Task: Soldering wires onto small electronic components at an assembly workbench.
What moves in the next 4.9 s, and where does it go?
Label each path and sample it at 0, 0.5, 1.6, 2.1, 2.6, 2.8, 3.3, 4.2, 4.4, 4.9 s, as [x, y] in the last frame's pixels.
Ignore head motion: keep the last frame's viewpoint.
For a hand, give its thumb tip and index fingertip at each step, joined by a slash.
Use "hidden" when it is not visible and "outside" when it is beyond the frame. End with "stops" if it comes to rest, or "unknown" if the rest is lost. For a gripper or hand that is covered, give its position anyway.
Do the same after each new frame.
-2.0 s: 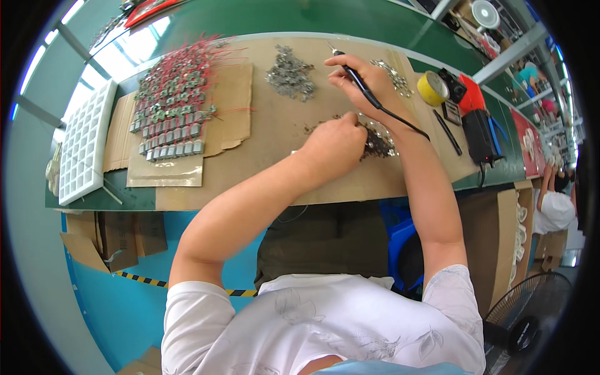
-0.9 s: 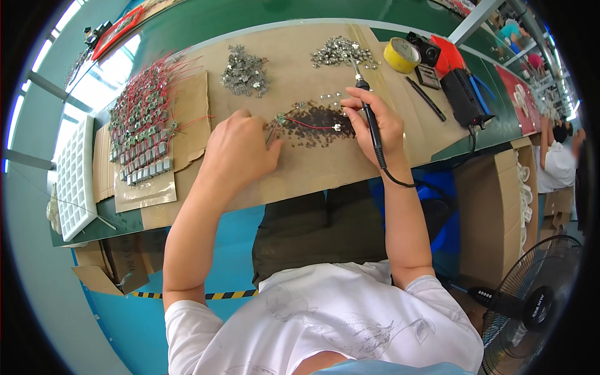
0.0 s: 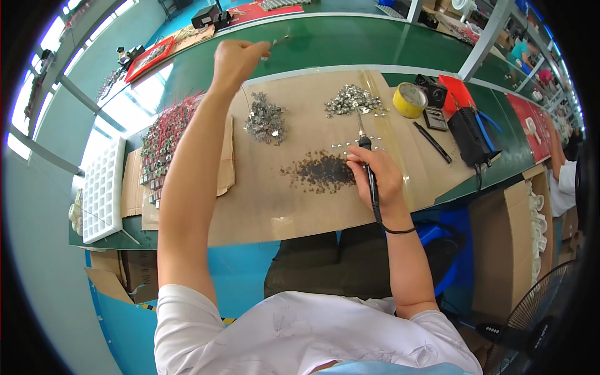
black soldering iron: [369, 169] [373, 168] [372, 177] [362, 173] [357, 174] [356, 173] [387, 189] stops
motor with green board and red wires: [276, 41] [243, 57] [243, 57] hidden hidden hidden hidden hidden hidden hidden
motor with green board and red wires: hidden hidden [142, 168] [316, 210] stops
thin solder wire: hidden hidden hidden hidden hidden [304, 135] [328, 163] [330, 167] stops
left hand: [269, 48]/[262, 54] [194, 195]/[211, 181] [145, 173]/[140, 163] [270, 208]/[283, 190] [318, 130]/[312, 132] [317, 140]/[311, 145] [319, 164]/[317, 161] [324, 166]/[319, 163] stops
right hand: [356, 162]/[356, 148] [355, 164]/[355, 151] [356, 170]/[352, 157] [347, 169]/[343, 154] [344, 169]/[337, 155] [344, 170]/[337, 154] [372, 187]/[375, 173] [367, 184]/[367, 177] stops

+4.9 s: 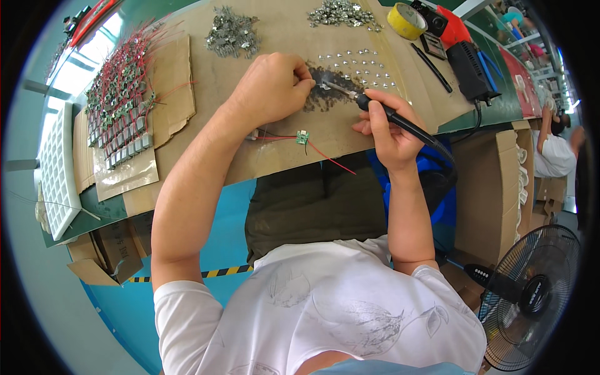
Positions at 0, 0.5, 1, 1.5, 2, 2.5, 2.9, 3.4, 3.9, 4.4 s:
black soldering iron: [384, 112] [341, 147] [357, 128] [367, 115] [379, 107] [384, 111] [383, 110] [382, 110] [393, 93] [365, 100]
motor with green board and red wires: [302, 137] [302, 137] [313, 117] [314, 111] stops
left hand: [309, 82]/[302, 79] [288, 42]/[288, 46] [307, 116]/[315, 101] [317, 111]/[313, 109] [308, 87]/[302, 82] stops
right hand: [369, 105]/[369, 94] [314, 149]/[320, 122] [329, 126]/[334, 100] [334, 109]/[343, 84] [359, 105]/[364, 80] [367, 103]/[366, 94] [366, 103]/[364, 94] [365, 104]/[364, 95] [371, 78]/[372, 60] [352, 86]/[344, 72]

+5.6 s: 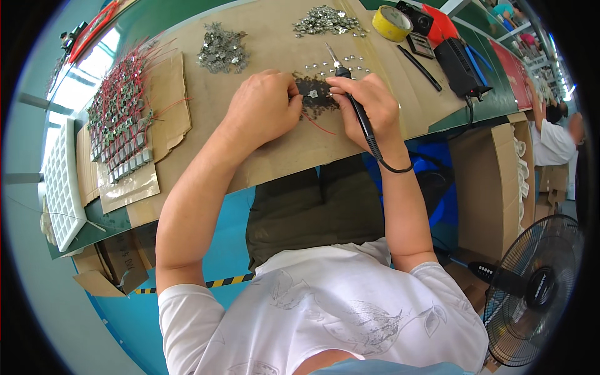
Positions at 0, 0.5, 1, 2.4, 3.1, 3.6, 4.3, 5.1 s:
black soldering iron: [356, 103] [349, 107] [370, 99] [385, 118] stops
motor with green board and red wires: [304, 113] [278, 97] [293, 92] hidden hidden hidden hidden hidden
thin solder wire: hidden hidden [282, 68] hidden [319, 87] [314, 88] [318, 93] [320, 95]
left hand: [294, 98]/[289, 95] [272, 82]/[264, 73] [291, 67]/[286, 66] unknown
right hand: [343, 94]/[333, 80] [336, 98]/[330, 86] [353, 92]/[359, 73] [367, 108]/[365, 103] [375, 105]/[372, 98] [370, 106]/[368, 100] stops

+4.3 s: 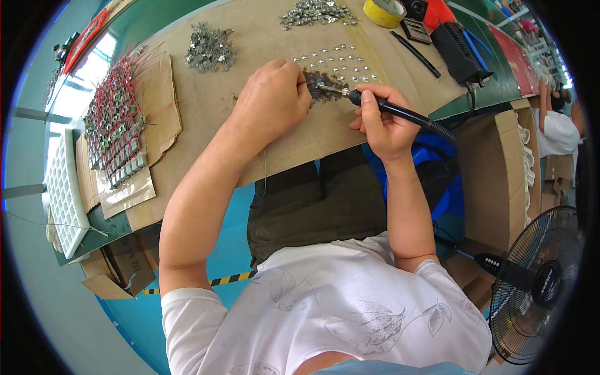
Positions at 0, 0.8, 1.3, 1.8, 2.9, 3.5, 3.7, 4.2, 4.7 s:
black soldering iron: [380, 104] [381, 103] [380, 104] [404, 53] [250, 39] [365, 72] [354, 75] [354, 80] [343, 83]
motor with green board and red wires: hidden hidden hidden hidden hidden [297, 89] [252, 94] outside outside
thin solder wire: [309, 84] [312, 87] [311, 88] [265, 174] [268, 182] hidden hidden hidden hidden
small metal contact plate: hidden hidden hidden hidden hidden hidden [275, 73] outside hidden
small metal spring contact: [320, 85] [320, 85] [320, 85] [320, 85] [320, 85] [320, 85] [318, 86] outside outside
left hand: [301, 86]/[295, 81] [304, 91]/[299, 88] [303, 92]/[298, 89] [301, 94]/[296, 91] [307, 93]/[303, 91] [300, 91]/[290, 87] [251, 115]/[238, 114] outside [217, 88]/[209, 86]
right hand: [362, 96]/[359, 90] [362, 95]/[359, 90] [361, 95]/[358, 89] [384, 43]/[387, 27] [242, 48]/[229, 35] [338, 69]/[341, 48] [332, 71]/[332, 51] [335, 77]/[333, 59] [326, 82]/[317, 65]

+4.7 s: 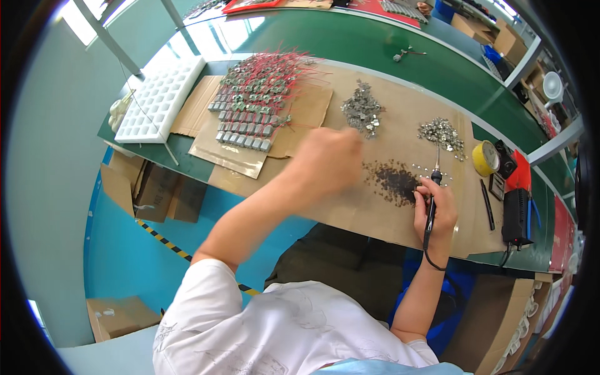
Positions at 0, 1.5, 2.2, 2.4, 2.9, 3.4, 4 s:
black soldering iron: [432, 202] [430, 204] [431, 196] [427, 205] [438, 207] [448, 223] [438, 228]
motor with green board and red wires: hidden [371, 210] [392, 213] stops
thin solder wire: hidden hidden hidden hidden hidden [395, 165] [403, 186]
left hand: [358, 148]/[352, 141] [326, 194]/[331, 182] [395, 168]/[393, 168] [399, 183]/[398, 182] [406, 186]/[401, 184] [400, 174]/[396, 169] [398, 182]/[398, 176]
right hand: [421, 194]/[425, 179] [420, 195]/[425, 181] [413, 192]/[427, 173] [412, 196]/[423, 184] [422, 195]/[431, 188] [438, 214]/[445, 202] [431, 214]/[433, 209]

